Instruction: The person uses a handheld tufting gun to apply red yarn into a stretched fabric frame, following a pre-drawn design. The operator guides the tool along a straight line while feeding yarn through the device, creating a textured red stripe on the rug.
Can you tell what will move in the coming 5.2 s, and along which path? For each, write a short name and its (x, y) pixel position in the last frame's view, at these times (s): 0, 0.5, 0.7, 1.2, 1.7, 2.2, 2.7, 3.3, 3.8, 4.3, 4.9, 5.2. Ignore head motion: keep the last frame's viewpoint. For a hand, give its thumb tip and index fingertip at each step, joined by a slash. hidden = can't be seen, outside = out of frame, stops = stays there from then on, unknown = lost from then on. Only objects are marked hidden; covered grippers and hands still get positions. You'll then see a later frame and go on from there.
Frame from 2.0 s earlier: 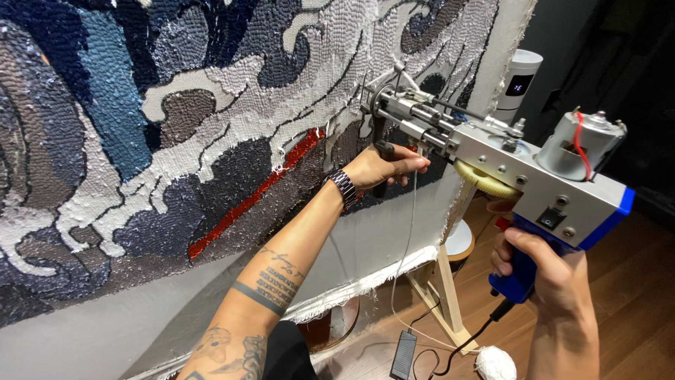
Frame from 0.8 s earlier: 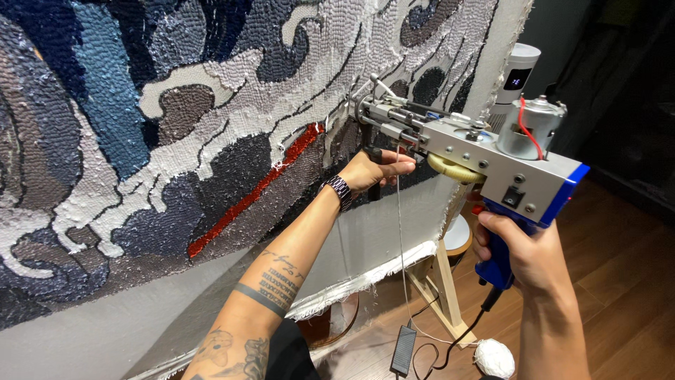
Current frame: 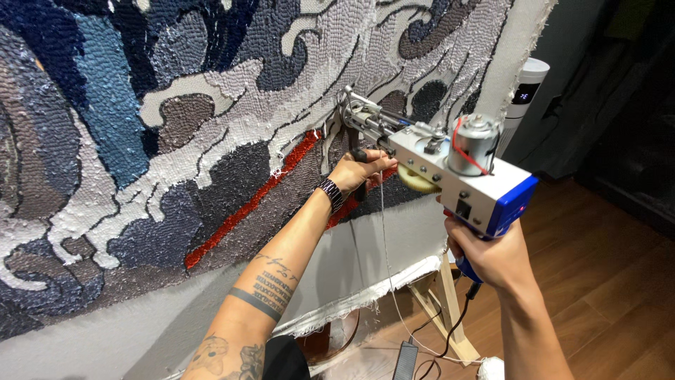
silver and blue tufting gun: (451, 174) (458, 167) (451, 168) (464, 161) (461, 157) (474, 169) (512, 181) (489, 170) (459, 156) (457, 151) (486, 161) (512, 169)
white yarn strand: (386, 248) (383, 244) (384, 243) (387, 241) (403, 227) (401, 237) (406, 248) (388, 252) (389, 247) (392, 235) (404, 236) (395, 248)
left hand: (392, 161)/(388, 157) (391, 157)/(385, 152) (391, 157)/(381, 151) (393, 156)/(384, 150) (394, 151)/(386, 140) (398, 156)/(398, 155) (416, 171)/(415, 171) (405, 178)/(405, 177) (399, 159)/(395, 157) (397, 151)/(390, 145) (390, 163)/(403, 155) (408, 166)/(417, 168)
right hand: (449, 222)/(451, 236) (450, 214)/(445, 220) (446, 215)/(443, 226) (451, 210)/(448, 211) (450, 207)/(446, 201) (461, 210)/(463, 222) (499, 232)/(506, 230) (481, 221)/(480, 217) (449, 206)/(454, 217) (443, 207)/(441, 208) (474, 213)/(479, 216) (496, 223)/(499, 217)

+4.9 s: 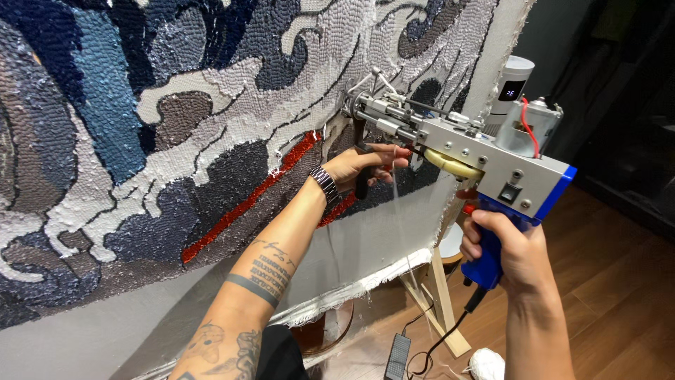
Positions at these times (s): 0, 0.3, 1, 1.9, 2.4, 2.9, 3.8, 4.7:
silver and blue tufting gun: (487, 159) (514, 168) (496, 164) (461, 155) (468, 149) (489, 154) (510, 165) (477, 150)
white yarn strand: (402, 232) (393, 244) (403, 250) (391, 240) (404, 234) (402, 238) (403, 250) (393, 246)
left hand: (390, 158)/(404, 151) (408, 163)/(417, 165) (408, 175)/(413, 172) (397, 150)/(396, 149) (397, 144)/(395, 139) (401, 153)/(407, 147) (412, 175)/(411, 174) (406, 162)/(402, 161)
right hand: (474, 212)/(479, 215) (496, 223)/(498, 216) (487, 218)/(474, 208) (445, 209)/(444, 211) (448, 204)/(446, 199) (473, 206)/(472, 212) (497, 224)/(507, 225) (464, 203)/(461, 199)

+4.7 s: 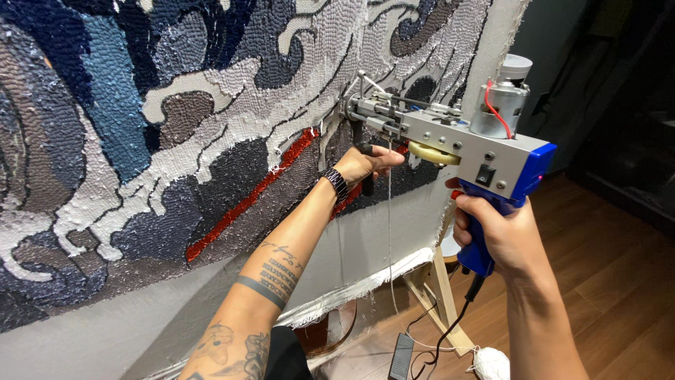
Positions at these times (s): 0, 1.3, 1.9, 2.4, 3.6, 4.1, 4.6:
silver and blue tufting gun: (467, 146) (461, 145) (512, 155) (497, 152) (449, 150) (461, 145) (495, 153)
white yarn strand: (390, 243) (403, 223) (405, 237) (391, 244) (391, 233) (398, 221) (407, 237)
left hand: (401, 161)/(397, 160) (394, 141)/(389, 140) (412, 162)/(411, 162) (411, 169)/(412, 167) (394, 141)/(386, 134) (391, 138)/(390, 135) (406, 159)/(410, 158)
right hand: (455, 196)/(452, 193) (445, 189)/(450, 199) (494, 208)/(494, 202) (485, 204)/(478, 202) (443, 195)/(446, 205) (450, 190)/(456, 205) (483, 206)/(489, 206)

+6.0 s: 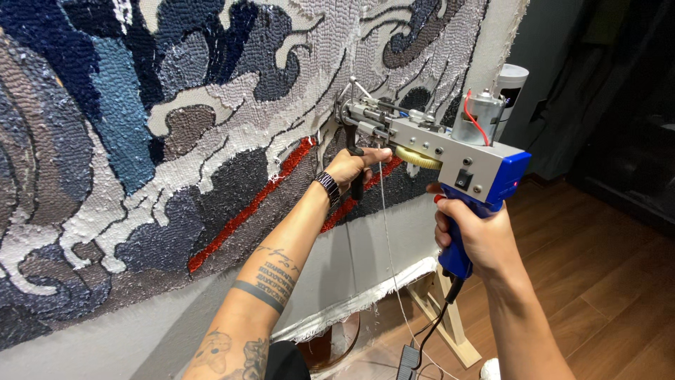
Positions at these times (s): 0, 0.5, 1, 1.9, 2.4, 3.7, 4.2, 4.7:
silver and blue tufting gun: (448, 151) (447, 145) (457, 154) (493, 165) (508, 170) (453, 145) (452, 146) (474, 147)
white yarn strand: (388, 243) (413, 218) (400, 231) (396, 247) (406, 249) (381, 243) (406, 217) (419, 224)
left hand: (390, 154)/(387, 154) (387, 147)/(386, 143) (391, 149)/(395, 150) (399, 165)/(407, 165) (409, 175)/(414, 175) (394, 150)/(392, 150) (396, 141)/(393, 137) (395, 147)/(400, 145)
right hand: (436, 201)/(438, 208) (436, 196)/(435, 195) (443, 198)/(445, 203) (479, 220)/(482, 215) (495, 224)/(480, 212) (441, 196)/(445, 201) (443, 194)/(439, 193) (464, 194)/(465, 196)

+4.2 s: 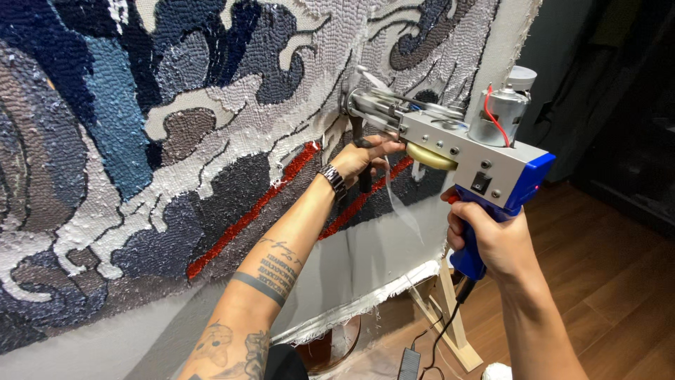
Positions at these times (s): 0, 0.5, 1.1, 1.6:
silver and blue tufting gun: (462, 152) (486, 153) (531, 162) (508, 161)
white yarn strand: (411, 224) (425, 231) (425, 247) (406, 254)
left hand: (402, 145)/(399, 139) (401, 151)/(406, 148) (422, 163)/(424, 161) (414, 179)/(414, 177)
right hand: (453, 204)/(448, 203) (475, 204)/(476, 207) (515, 219)/(518, 221) (500, 219)/(506, 219)

